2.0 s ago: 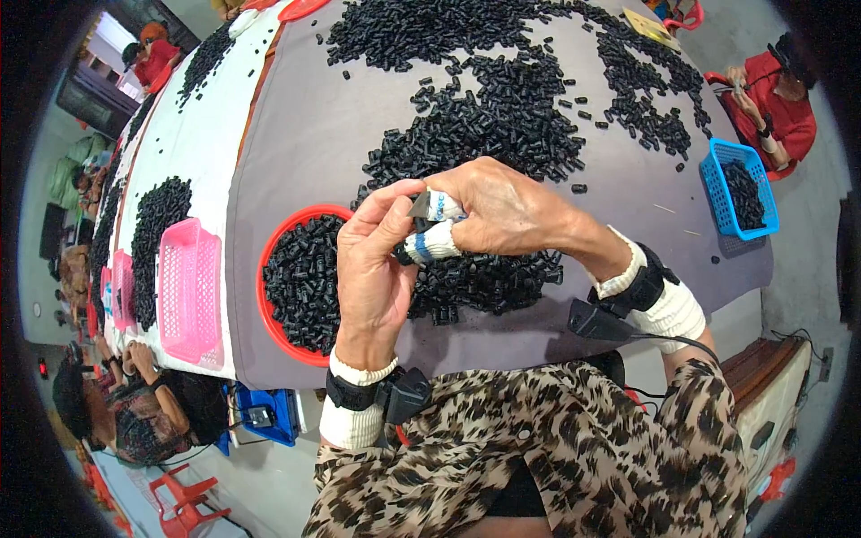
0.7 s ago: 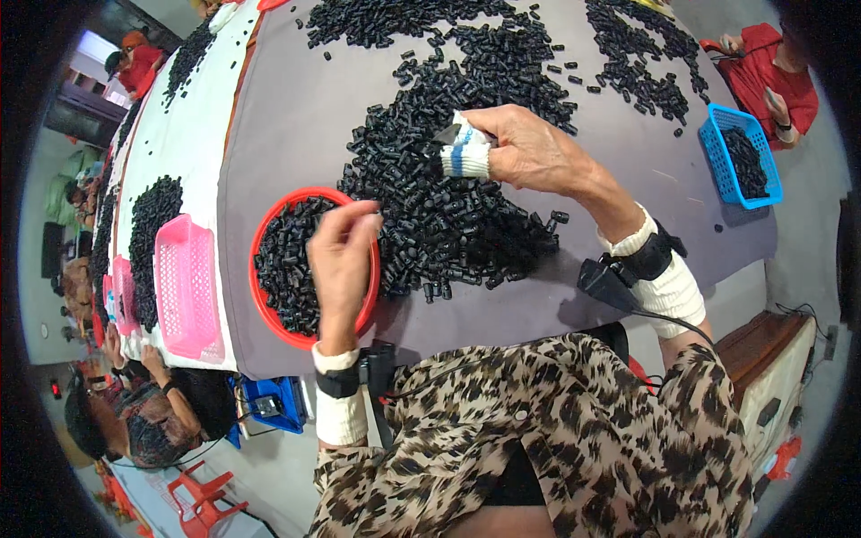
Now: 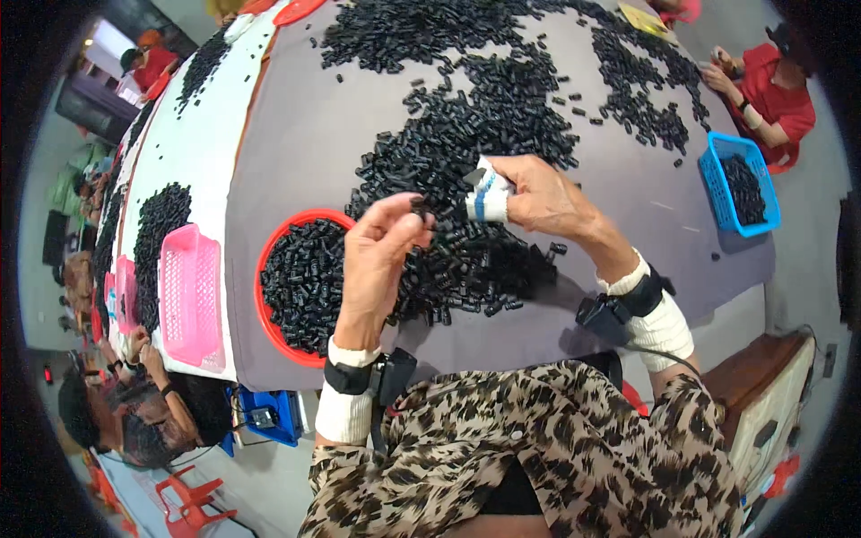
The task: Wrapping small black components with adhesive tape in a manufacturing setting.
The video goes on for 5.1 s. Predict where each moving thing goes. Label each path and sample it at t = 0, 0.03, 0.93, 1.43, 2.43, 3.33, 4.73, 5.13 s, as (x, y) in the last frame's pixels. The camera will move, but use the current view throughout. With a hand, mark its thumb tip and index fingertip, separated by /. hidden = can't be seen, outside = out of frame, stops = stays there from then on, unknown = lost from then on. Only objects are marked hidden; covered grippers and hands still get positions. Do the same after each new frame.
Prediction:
small metal trimming blade: (474, 176) (465, 177) (365, 184) (365, 186) (385, 192) (405, 183) (415, 174) (398, 180)
small black cylindrical component: (420, 208) (406, 204) (340, 203) (350, 204) (379, 208) (388, 209) (401, 201) (395, 206)
left hand: (414, 222)/(416, 206) (397, 211)/(402, 191) (315, 212)/(332, 180) (319, 208)/(337, 176) (356, 205)/(371, 174) (361, 204)/(371, 181) (380, 203)/(392, 168) (364, 206)/(382, 170)
right hand: (474, 207)/(481, 203) (465, 209)/(474, 203) (358, 253)/(379, 202) (364, 241)/(391, 200) (383, 241)/(407, 208) (396, 239)/(411, 205) (405, 232)/(425, 197) (401, 243)/(418, 206)

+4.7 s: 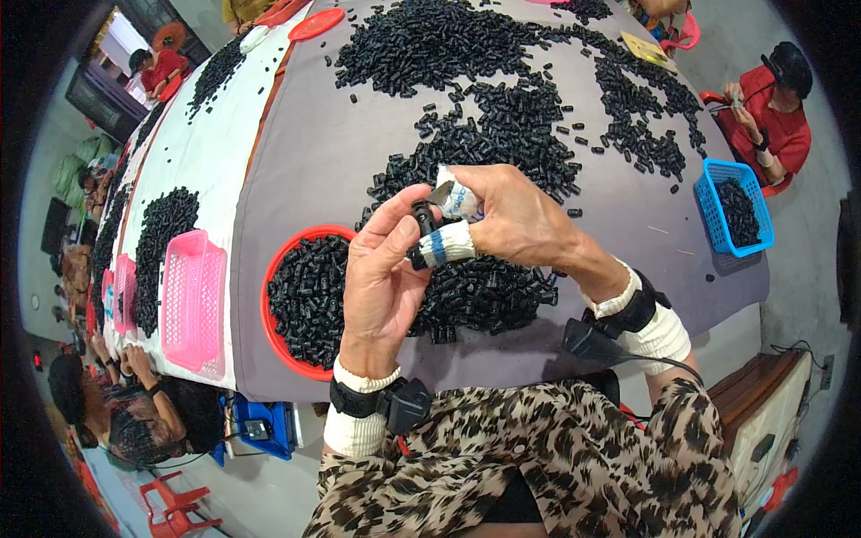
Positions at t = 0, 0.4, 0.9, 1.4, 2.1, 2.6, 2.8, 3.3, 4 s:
small metal trimming blade: (440, 194) (424, 198) (417, 199) (414, 206) (416, 208) (414, 247) (455, 197) hidden hidden
small black cylindrical component: (425, 218) (419, 222) (416, 220) (416, 226) (416, 228) (387, 224) (307, 252) hidden hidden
left hand: (407, 218)/(417, 187) (392, 220)/(409, 188) (387, 213)/(407, 184) (387, 220)/(402, 191) (387, 222)/(406, 193) (367, 222)/(372, 199) (297, 256)/(293, 238) (508, 317)/(503, 276) (418, 230)/(422, 221)
right hand: (430, 245)/(446, 216) (427, 254)/(440, 223) (424, 256)/(441, 223) (422, 254)/(444, 227) (427, 256)/(440, 231) (429, 290)/(442, 266) (462, 232)/(472, 219) (578, 262)/(580, 256) (470, 222)/(468, 219)

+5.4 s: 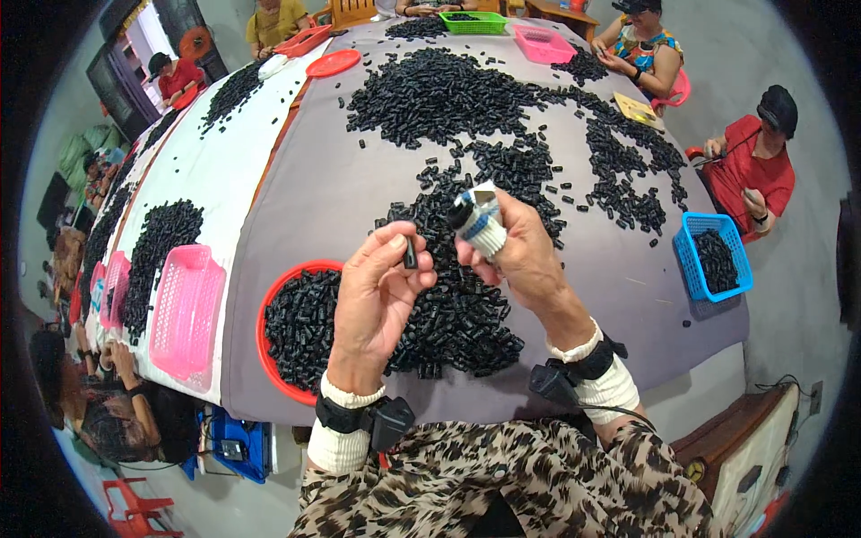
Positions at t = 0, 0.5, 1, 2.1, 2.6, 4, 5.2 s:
small metal trimming blade: (464, 199) hidden hidden (455, 239) (450, 233) (435, 249) (435, 250)
small black cylindrical component: (409, 252) hidden hidden (425, 244) (416, 253) (431, 267) (433, 267)
left hand: (396, 237)/(414, 226) (452, 246)/(457, 249) (470, 277)/(470, 272) (419, 249)/(421, 224) (399, 250)/(411, 226) (416, 253)/(430, 233) (413, 252)/(432, 236)
right hand: (465, 227)/(458, 220) (448, 222)/(449, 228) (443, 229)/(438, 232) (435, 263)/(434, 254) (429, 281)/(441, 259) (433, 286)/(444, 269) (434, 302)/(431, 269)

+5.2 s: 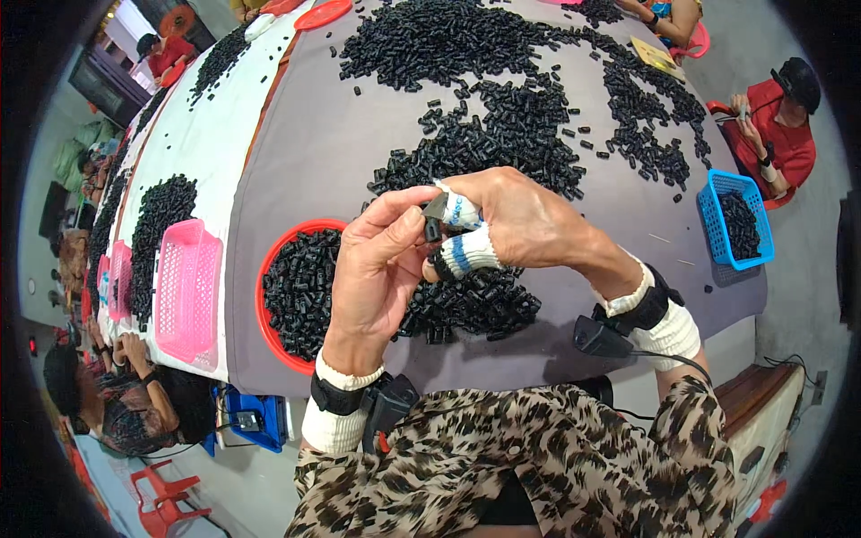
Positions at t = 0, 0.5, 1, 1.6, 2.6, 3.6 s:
small metal trimming blade: (436, 207) (436, 212) (432, 215) (432, 210) (438, 206) (454, 188)
small black cylindrical component: (433, 229) (433, 235) (427, 233) (426, 231) (427, 226) (424, 209)
right hand: (436, 272)/(433, 229) (442, 266)/(436, 236) (432, 263)/(441, 240) (438, 260)/(449, 237) (437, 263)/(451, 234) (439, 238)/(452, 214)

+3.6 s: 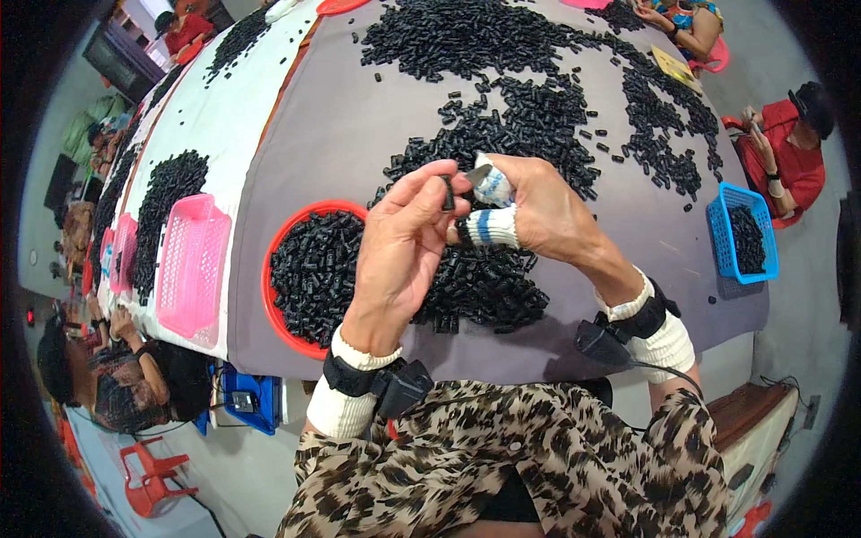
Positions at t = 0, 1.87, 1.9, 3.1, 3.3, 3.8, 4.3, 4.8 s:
small black cylindrical component: (447, 194) (334, 217) (319, 224) hidden hidden hidden hidden hidden
small black cylindrical component: hidden hidden hidden hidden hidden (426, 199) (414, 212) (440, 206)
left hand: (430, 180)/(449, 165) (327, 211)/(329, 198) (309, 217)/(308, 205) (484, 204)/(481, 195) (477, 178)/(481, 179) (402, 184)/(417, 170) (404, 211)/(404, 183) (427, 214)/(431, 202)
right hand: (460, 223)/(473, 201) (459, 223)/(486, 215) (465, 218)/(494, 213) (517, 213)/(534, 215) (496, 224)/(508, 217) (435, 226)/(455, 200) (443, 221)/(454, 200) (452, 208)/(462, 193)

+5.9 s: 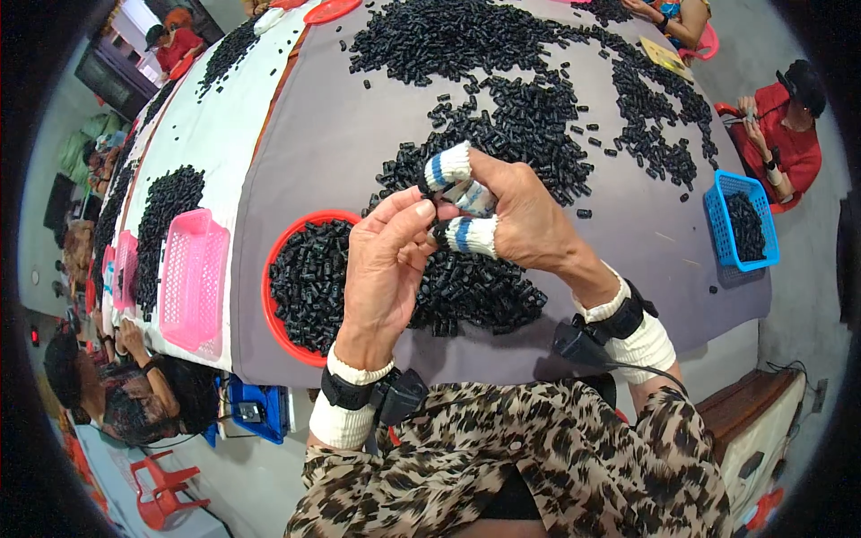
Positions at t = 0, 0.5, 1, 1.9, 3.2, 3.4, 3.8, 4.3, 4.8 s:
small metal trimming blade: (457, 191) (448, 193) (439, 195) (442, 203) (446, 207) (445, 210) (447, 205) (447, 214) (450, 195)
small black cylindrical component: (433, 204) (422, 209) (425, 214) (437, 221) (442, 227) (442, 229) (441, 226) (442, 229) (440, 213)
left hand: (423, 206)/(429, 187) (407, 201)/(420, 182) (400, 209)/(420, 183) (416, 213)/(432, 187) (422, 212)/(441, 189) (422, 213)/(438, 192) (421, 213)/(439, 192) (426, 214)/(441, 192) (433, 215)/(438, 190)
right hand: (442, 234)/(431, 179) (445, 220)/(443, 181) (442, 249)/(450, 221) (445, 252)/(459, 226) (450, 257)/(454, 232) (446, 257)/(456, 235) (449, 252)/(453, 232) (447, 257)/(453, 232) (451, 245)/(457, 219)

